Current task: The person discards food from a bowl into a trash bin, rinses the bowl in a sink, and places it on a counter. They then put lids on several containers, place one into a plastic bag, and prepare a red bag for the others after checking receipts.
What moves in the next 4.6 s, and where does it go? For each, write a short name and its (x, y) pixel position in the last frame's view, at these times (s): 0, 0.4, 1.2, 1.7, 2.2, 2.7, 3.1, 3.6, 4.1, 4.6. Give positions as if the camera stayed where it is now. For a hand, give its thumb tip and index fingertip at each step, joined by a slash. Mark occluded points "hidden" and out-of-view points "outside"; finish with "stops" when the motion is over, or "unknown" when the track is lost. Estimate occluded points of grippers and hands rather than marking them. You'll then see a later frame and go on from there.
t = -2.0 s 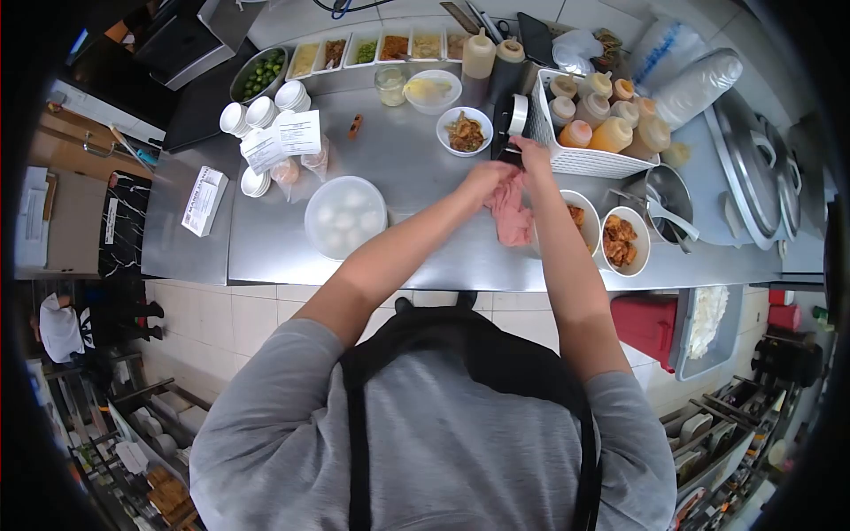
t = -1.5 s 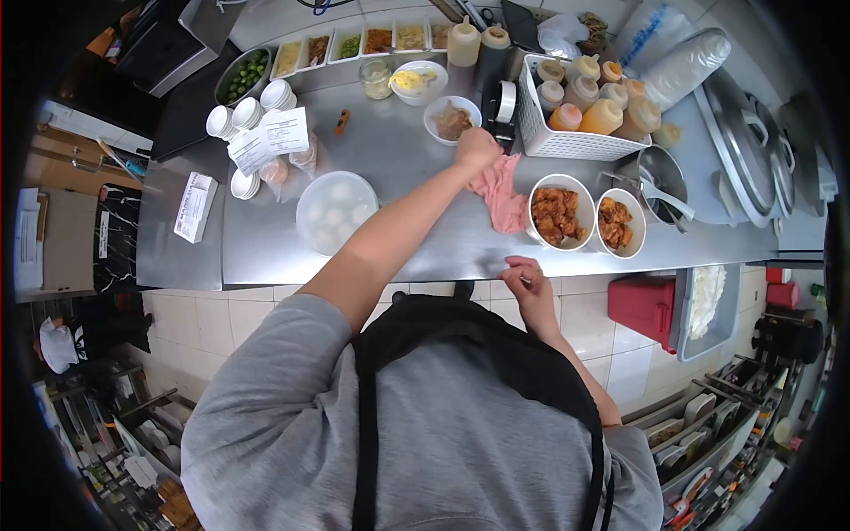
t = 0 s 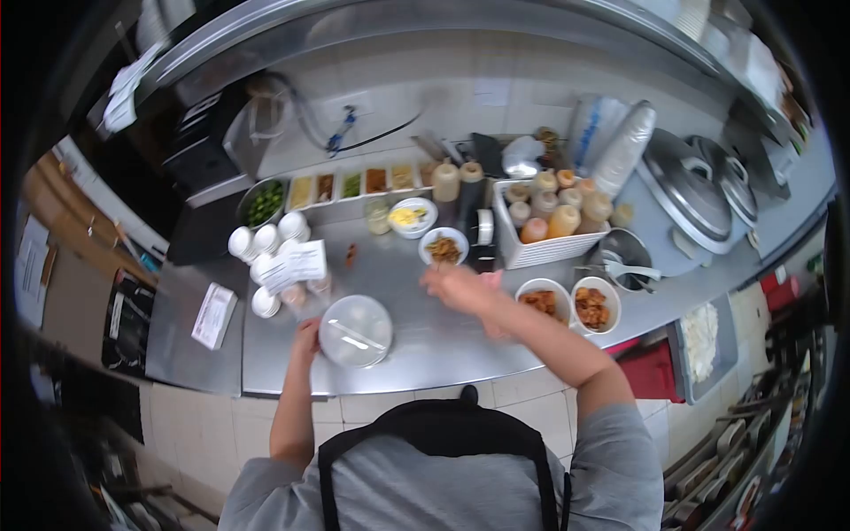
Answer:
clear plastic bag: hidden hidden (601, 111) (512, 112) (353, 223) (339, 317) (348, 317) (341, 303) (304, 323) (271, 351)
left hand: (321, 315)/(324, 315) (299, 325)/(299, 329) (280, 314)/(282, 315) (350, 253)/(339, 241) (326, 249)/(331, 240) (282, 315)/(293, 317) (320, 326)/(312, 310) (293, 314)/(292, 293) (256, 323)/(257, 309) (242, 367)/(232, 351)
right hand: (436, 286)/(430, 279) (577, 108)/(582, 89) (616, 46)/(624, 42) (569, 87)/(564, 88) (355, 264)/(390, 187) (398, 284)/(391, 270) (382, 282)/(377, 273) (380, 280)/(386, 277) (345, 323)/(325, 310) (378, 338)/(377, 306)

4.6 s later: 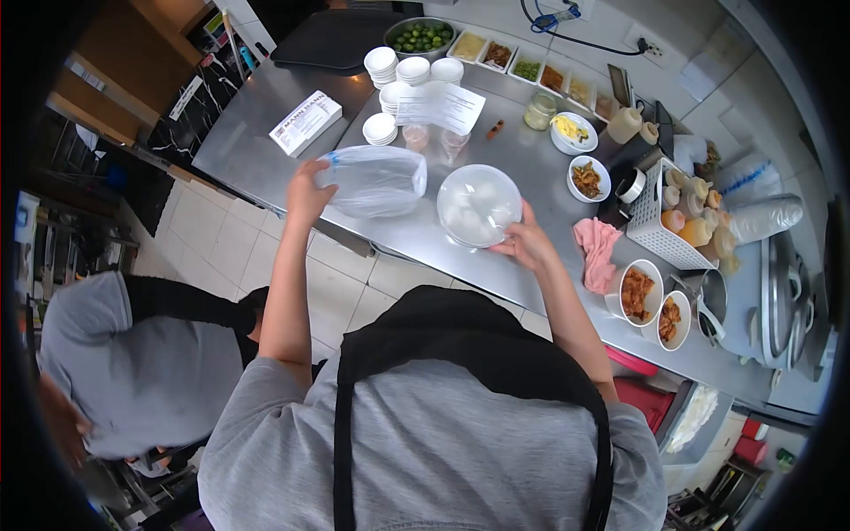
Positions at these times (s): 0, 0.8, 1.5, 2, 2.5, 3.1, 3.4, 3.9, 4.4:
round clear lidded food container: (478, 206) (525, 213) (434, 199) (433, 207) (448, 206) stops
clear plastic bag: (373, 181) (453, 200) (409, 207) (424, 185) (459, 193) (468, 189) (459, 183) (446, 194) (462, 199)
left hand: (328, 184)/(325, 162) (430, 211)/(428, 175) (422, 230)/(414, 191) (430, 176)/(431, 177) (432, 172)/(433, 167) (402, 167)/(402, 164) (398, 150)/(404, 144) (475, 233)/(472, 182) (480, 199)/(484, 190)
right hand: (506, 225)/(514, 193) (563, 246)/(566, 204) (482, 216)/(481, 182) (495, 219)/(483, 190) (487, 175)/(488, 162) (545, 183)/(546, 176) (511, 166)/(515, 123) (442, 209)/(434, 201) (460, 220)/(472, 180)

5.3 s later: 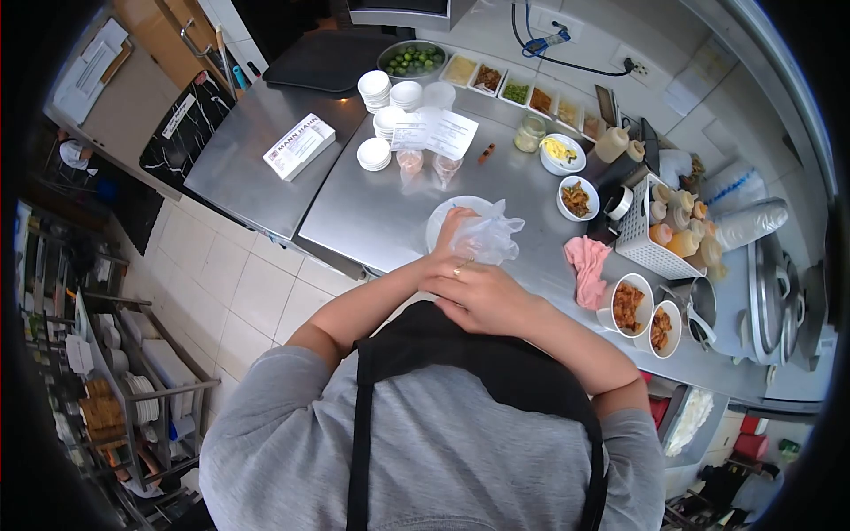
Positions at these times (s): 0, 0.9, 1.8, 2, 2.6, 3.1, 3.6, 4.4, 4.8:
clear plastic bag: (481, 234) (487, 228) (476, 251) (479, 251) (470, 240) (468, 225) (463, 223) (472, 228) (472, 231)
left hand: (484, 235)/(486, 224) (484, 245)/(491, 239) (488, 268)/(481, 255) (478, 263)/(477, 255) (472, 254)/(472, 247) (464, 253)/(465, 249) (461, 245)/(463, 236) (473, 213)/(470, 211) (469, 207)/(467, 204)
right hand: (453, 286)/(440, 266) (494, 253)/(497, 241) (507, 265)/(519, 265) (511, 274)/(521, 277) (460, 262)/(451, 279) (482, 208)/(471, 198) (470, 208)/(458, 215) (486, 223)/(483, 221) (488, 217)/(486, 215)

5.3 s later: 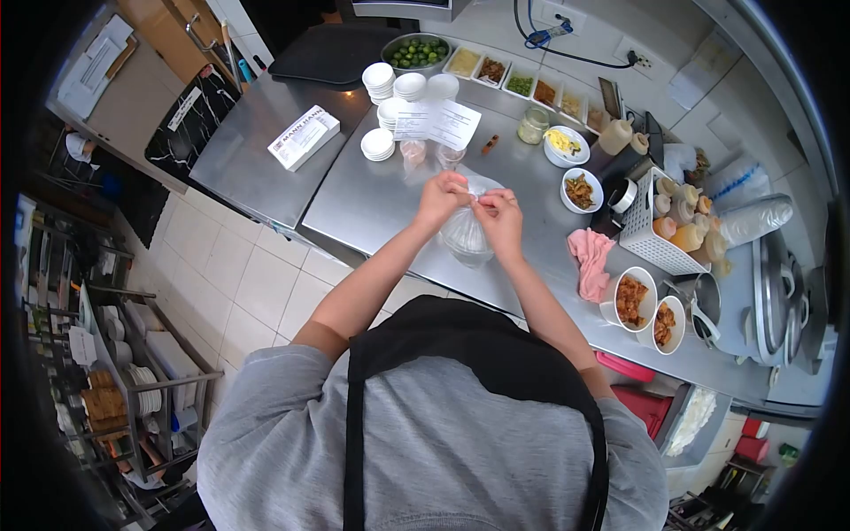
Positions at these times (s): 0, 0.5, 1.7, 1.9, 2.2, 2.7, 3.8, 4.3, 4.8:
round clear lidded food container: (470, 223) (470, 223) (470, 223) (470, 223) (470, 223) (466, 217) (359, 185) stops
clear plastic bag: (471, 216) (473, 217) (473, 217) (473, 219) (478, 219) (481, 212) (357, 179) (373, 184) (373, 184)
pink cleaning cloth: (590, 260) (590, 260) (590, 260) (590, 260) (590, 260) (590, 260) (444, 246) (374, 267) (522, 159)
left hand: (473, 195)/(465, 182) (477, 202)/(474, 189) (474, 192)/(476, 184) (474, 188)/(479, 188) (475, 191)/(476, 199) (469, 201)/(466, 202) (344, 169)/(341, 170) (324, 211)/(323, 207) (279, 324)/(278, 321)
right hand: (478, 201)/(482, 199) (482, 200)/(484, 197) (477, 207)/(484, 197) (477, 198)/(482, 196) (484, 177)/(488, 179) (555, 205)/(563, 203) (452, 234)/(450, 225) (385, 258)/(384, 256) (493, 177)/(487, 164)

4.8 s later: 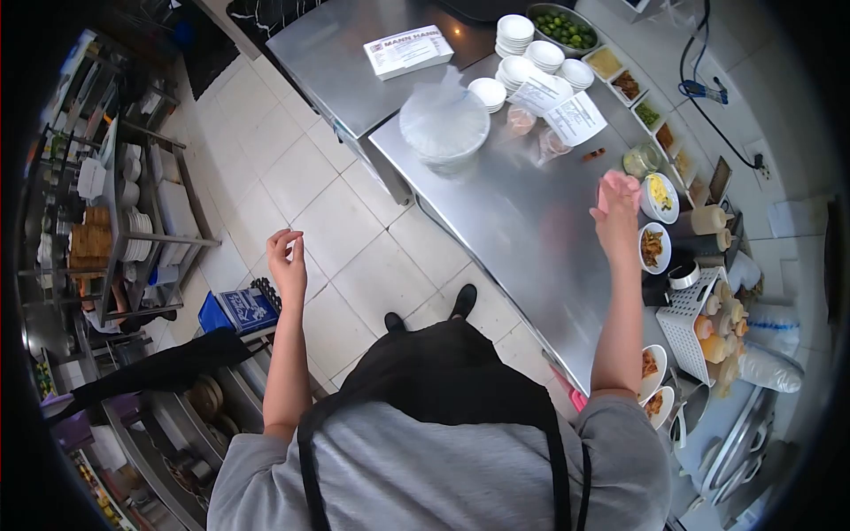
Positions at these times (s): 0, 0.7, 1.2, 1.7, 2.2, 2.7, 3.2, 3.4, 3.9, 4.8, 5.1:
translucent white carrier bag: hidden hidden hidden hidden (420, 217) (422, 241) (425, 242) (423, 243) (371, 280) (370, 318) (358, 304)
clear storage bin of bags: hidden hidden (441, 223) (445, 223) (425, 239) (429, 245) stops
left hand: (301, 236)/(301, 232) (334, 344)/(332, 344) (363, 386)/(363, 389) (361, 394)/(361, 397) (361, 379)/(362, 381) (362, 384)/(362, 387) (363, 384)/(364, 387) (364, 377)/(365, 379) (369, 304)/(373, 297) (274, 246)/(279, 240) (290, 237)/(291, 228)
right hand: (595, 197)/(596, 181) (419, 271)/(423, 264) (460, 219)/(461, 216) (466, 230)/(466, 228) (418, 258)/(419, 254) (432, 246)/(435, 241) (438, 249)/(440, 238) (435, 250)/(437, 239) (384, 309)/(382, 294) (439, 353)/(409, 322) (412, 348)/(409, 330)

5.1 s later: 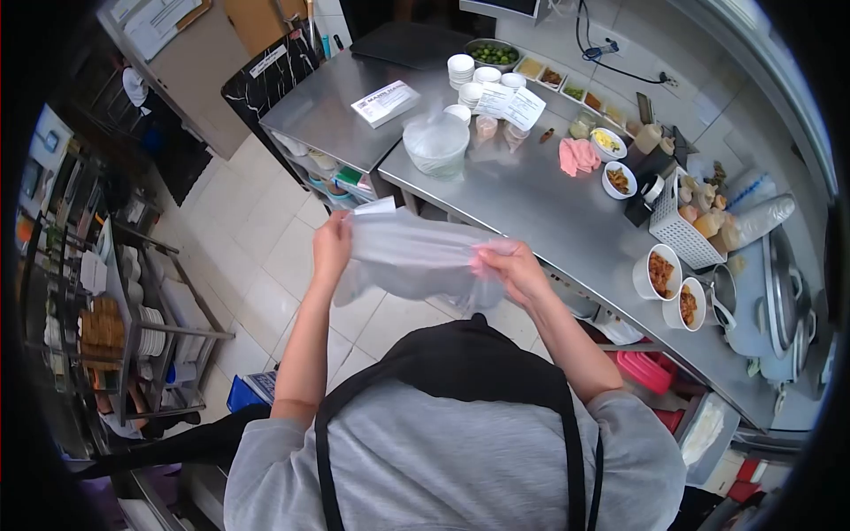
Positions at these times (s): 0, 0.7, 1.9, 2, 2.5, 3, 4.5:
round clear lidded food container: (436, 143) (436, 143) (436, 143) (436, 143) (436, 143) (436, 143) (477, 163)
clear plastic bag: (436, 135) (436, 135) (436, 135) (436, 135) (436, 135) (436, 135) (482, 159)
translucent white carrier bag: (418, 260) (445, 246) (373, 274) (371, 288) (436, 291) (441, 213) (462, 137)
left hand: (349, 220)/(349, 214) (368, 268)/(361, 259) (314, 276)/(308, 258) (312, 277)/(309, 260) (375, 292)/(384, 283) (401, 211)/(419, 201) (430, 131)/(447, 110)
right hand: (479, 253)/(470, 246) (537, 219)/(533, 210) (419, 270)/(424, 257) (418, 283)/(418, 271) (487, 300)/(480, 296) (427, 128)/(445, 120) (480, 138)/(482, 135)

